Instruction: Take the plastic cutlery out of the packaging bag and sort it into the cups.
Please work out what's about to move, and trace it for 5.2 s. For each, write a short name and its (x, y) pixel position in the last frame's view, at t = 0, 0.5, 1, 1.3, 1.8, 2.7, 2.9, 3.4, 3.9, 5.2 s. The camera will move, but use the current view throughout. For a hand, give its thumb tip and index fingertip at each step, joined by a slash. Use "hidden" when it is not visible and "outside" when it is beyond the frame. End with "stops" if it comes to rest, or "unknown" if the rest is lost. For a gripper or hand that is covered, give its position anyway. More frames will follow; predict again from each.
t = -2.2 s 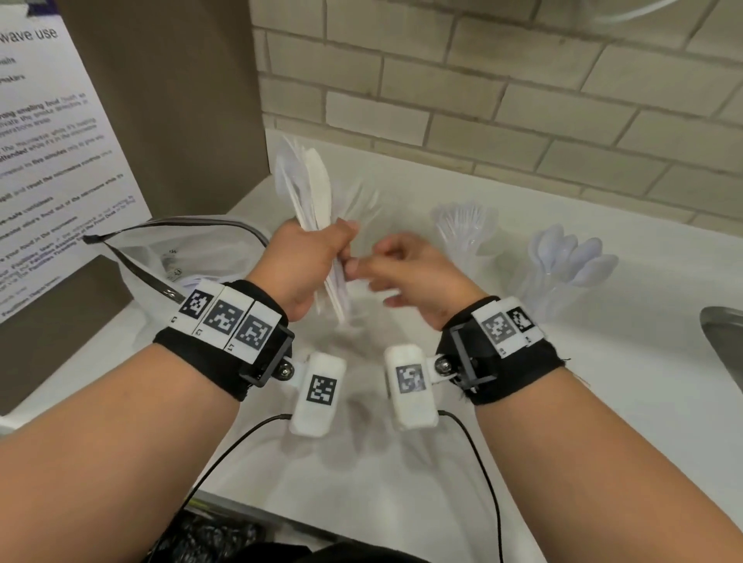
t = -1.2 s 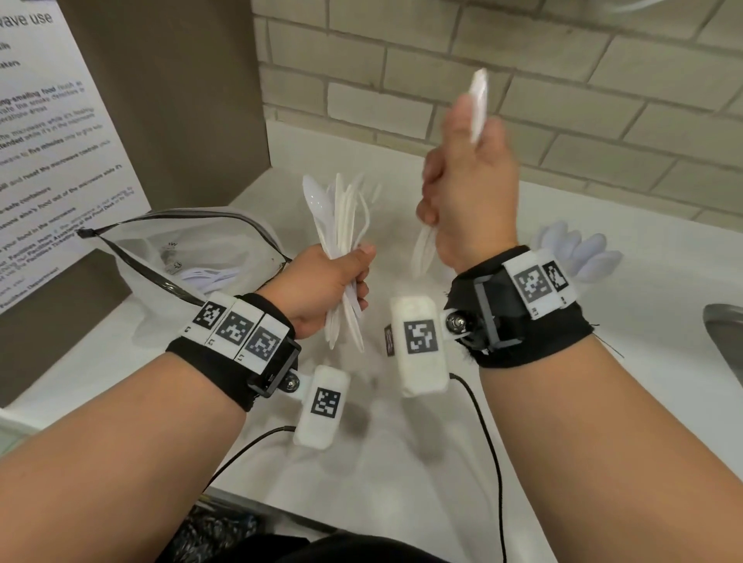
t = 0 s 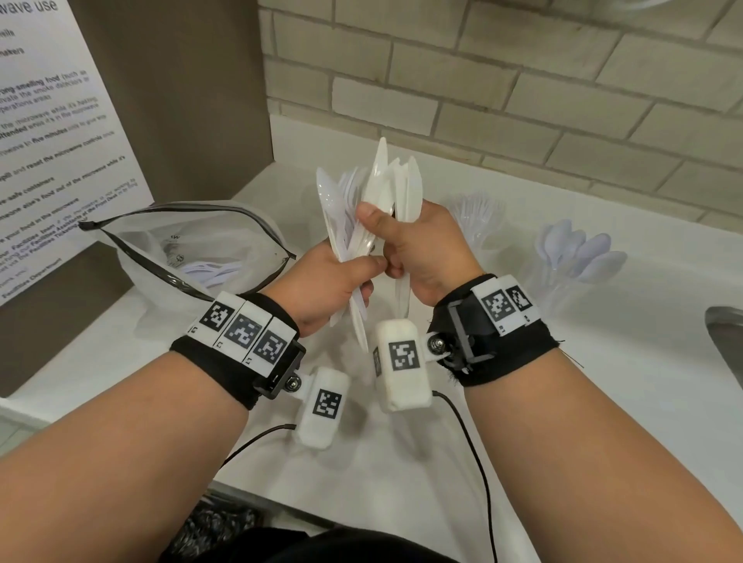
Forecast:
bundle of mixed plastic cutlery: (347, 250) (344, 257) (343, 222) (345, 216) (334, 205) (344, 223) (342, 219) (314, 243) (263, 229) (349, 245)
bunch of white plastic knives: (397, 209) (458, 167) (364, 185) (373, 181) (364, 178) (376, 163) (381, 151) (488, 73) (363, 118) (359, 210)
left hand: (383, 260)/(393, 257) (375, 269)/(364, 267) (364, 240)/(396, 220) (369, 244)/(376, 225) (365, 229)/(350, 223) (368, 240)/(366, 250) (367, 233)/(363, 244) (339, 250)/(335, 263) (286, 234)/(286, 245) (376, 251)/(377, 257)
right hand: (361, 209)/(368, 218) (458, 143)/(448, 144) (326, 223)/(360, 228) (351, 215)/(365, 227) (355, 195)/(362, 194) (368, 182)/(372, 173) (365, 175)/(370, 163) (472, 62)/(483, 45) (342, 131)/(349, 110) (408, 159)/(390, 199)

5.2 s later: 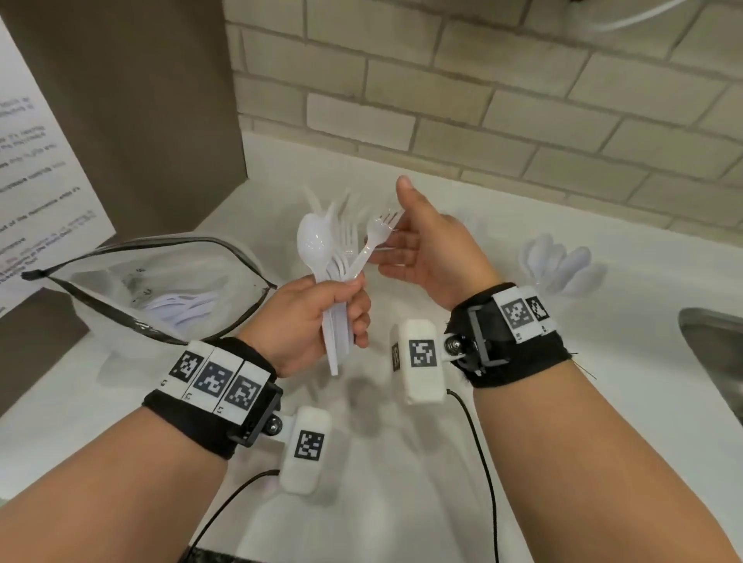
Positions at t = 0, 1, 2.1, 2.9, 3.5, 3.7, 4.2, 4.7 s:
bundle of mixed plastic cutlery: (333, 279) (384, 297) (385, 298) (381, 302) (365, 296) (366, 297) (366, 294) (348, 311)
bunch of white plastic forks: (374, 241) (461, 264) (439, 273) (431, 275) (436, 269) (429, 270) (431, 271) (502, 205)
left hand: (363, 284)/(364, 290) (403, 282)/(424, 302) (397, 278)/(428, 325) (393, 279)/(423, 319) (381, 275)/(400, 271) (394, 274)/(411, 283) (390, 288)/(401, 269) (378, 308)/(391, 329)
right hand: (391, 186)/(374, 224) (401, 254)/(417, 270) (389, 275)/(393, 305) (392, 271)/(392, 302) (416, 251)/(416, 286) (391, 272)/(390, 293) (408, 266)/(399, 272) (471, 196)/(470, 201)

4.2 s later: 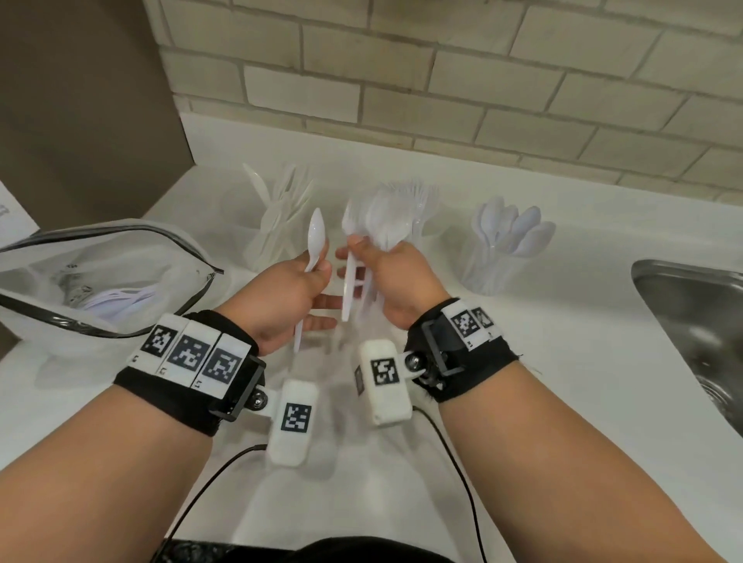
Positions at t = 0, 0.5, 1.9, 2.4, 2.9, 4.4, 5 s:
translucent zipper bag: (102, 286) (102, 286) (102, 286) (102, 286) (102, 286) (132, 350) (153, 321)
bundle of mixed plastic cutlery: (311, 269) (294, 288) (444, 256) hidden hidden hidden hidden
bunch of white plastic forks: (378, 241) (447, 168) (403, 217) stops
bundle of plastic cutlery, mostly spoons: (116, 302) (116, 302) (116, 302) (116, 302) (116, 302) (131, 327) (164, 180)
left hand: (334, 260)/(347, 241) (324, 282)/(340, 302) (376, 341)/(369, 341) unknown
right hand: (353, 237)/(344, 244) (415, 162)/(415, 168) (477, 225)/(466, 212) unknown

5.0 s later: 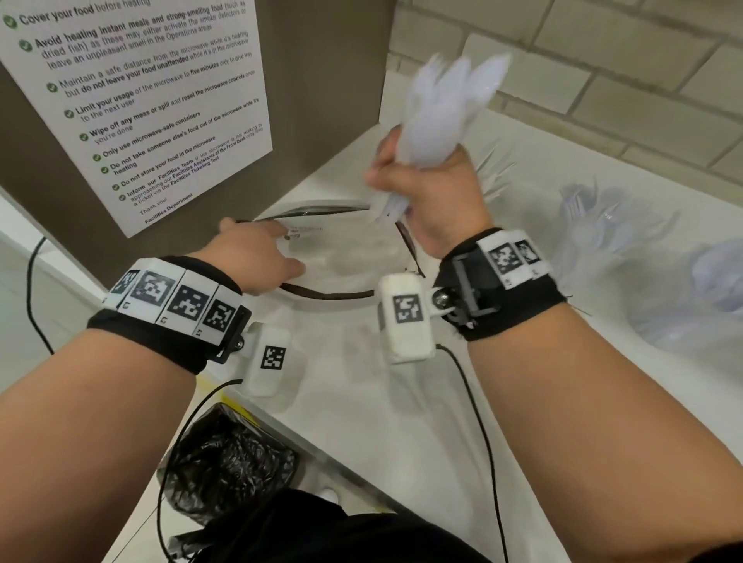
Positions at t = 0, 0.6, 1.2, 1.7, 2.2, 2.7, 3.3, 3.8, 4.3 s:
translucent zipper bag: (331, 255) (325, 259) (322, 221) stops
bundle of plastic cutlery, mostly spoons: (432, 133) (362, 203) (463, 217) (512, 219) (485, 232) (501, 246) (483, 226) (481, 230) (490, 229)
small bunch of white plastic knives: hidden hidden hidden hidden hidden hidden (533, 213) (515, 222) (545, 207)
left hand: (298, 263)/(286, 225) (281, 271)/(258, 260) (486, 220)/(474, 227) (553, 239)/(553, 245) (524, 255)/(519, 250) (518, 279)/(507, 275) (518, 251)/(509, 232) (548, 285)/(511, 238) (539, 269)/(548, 234)
right hand: (364, 180)/(383, 162) (370, 230)/(369, 219) (423, 253)/(421, 238) (455, 322)/(481, 311) (565, 180)/(553, 177) (571, 166)/(564, 177) (491, 224)/(519, 251) (509, 229)/(513, 253) (558, 186)/(542, 206)

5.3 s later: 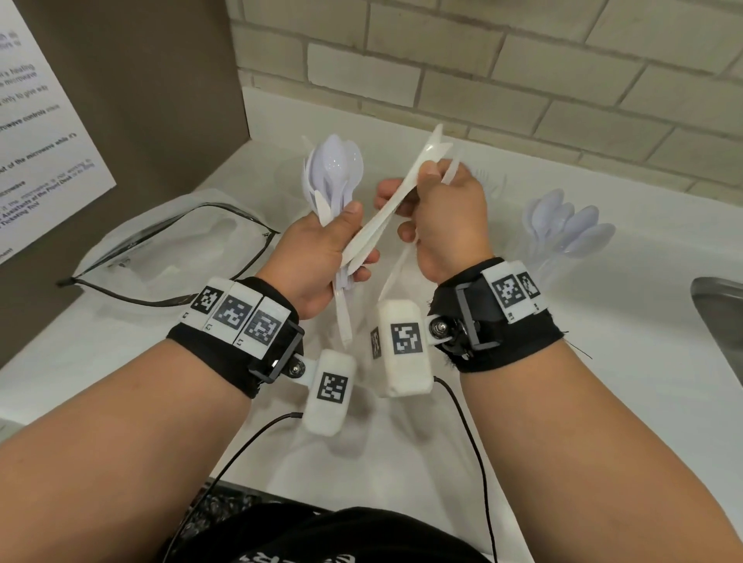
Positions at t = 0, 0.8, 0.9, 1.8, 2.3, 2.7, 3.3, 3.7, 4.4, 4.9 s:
bundle of plastic cutlery, mostly spoons: (337, 221) (283, 186) (252, 178) (234, 225) (305, 224) (371, 246) (383, 257) (383, 247) (374, 245) (375, 245)
small bunch of white plastic knives: (401, 203) (364, 250) (376, 238) (327, 182) stops
few white plastic forks: hidden hidden hidden hidden hidden hidden hidden hidden (445, 219) (423, 224)
left hand: (358, 202)/(366, 221) (304, 170)/(308, 178) (279, 167)/(288, 178) (254, 215)/(261, 223) (325, 223)/(330, 229) (398, 266)/(395, 250) (398, 273)/(398, 265) (400, 265)/(394, 264) (391, 238)/(408, 250) (388, 239)/(394, 248)
right hand: (432, 165)/(418, 167) (362, 281)/(360, 270) (391, 268)/(386, 269) (307, 89)/(317, 74) (328, 143)/(336, 141) (390, 216)/(389, 183) (390, 223)/(392, 215) (404, 188)/(415, 187) (393, 200)/(406, 222) (378, 204)/(392, 203)

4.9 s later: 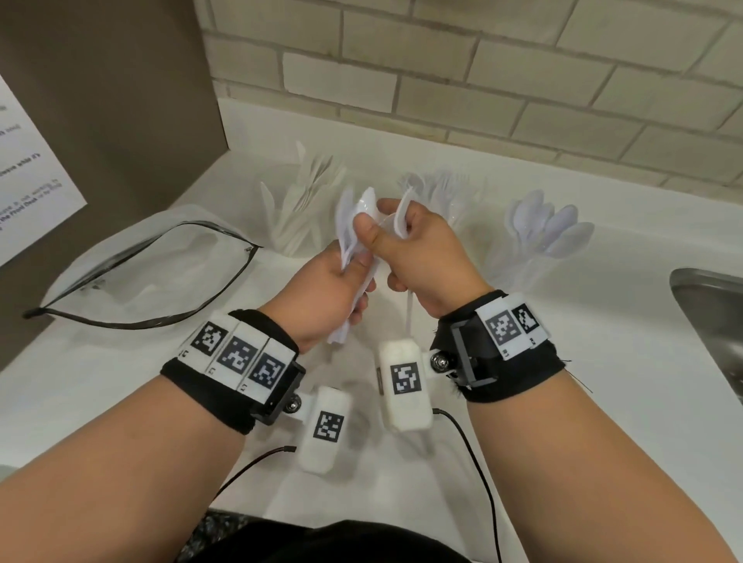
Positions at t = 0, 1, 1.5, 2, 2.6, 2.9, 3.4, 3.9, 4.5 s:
bundle of plastic cutlery, mostly spoons: (358, 255) (380, 263) (383, 265) (389, 267) (384, 269) (385, 269) (377, 272) (345, 264) (384, 262)
few white plastic forks: (405, 232) (444, 231) (457, 226) (458, 227) (453, 229) (449, 235) (450, 229) (489, 146) (428, 194)
left hand: (371, 249)/(378, 258) (387, 244)/(382, 243) (361, 242)/(386, 263) (370, 236)/(385, 250) (392, 257)/(410, 268) (401, 275)/(409, 273) (389, 279)/(394, 279) (371, 260)/(366, 277) (409, 257)/(401, 273)
right hand: (358, 215)/(373, 212) (384, 240)/(391, 206) (405, 218)/(398, 186) (404, 227)/(396, 199) (405, 225)/(391, 200) (401, 224)/(397, 209) (411, 217)/(411, 222) (466, 110)/(456, 141) (454, 140)/(447, 155)

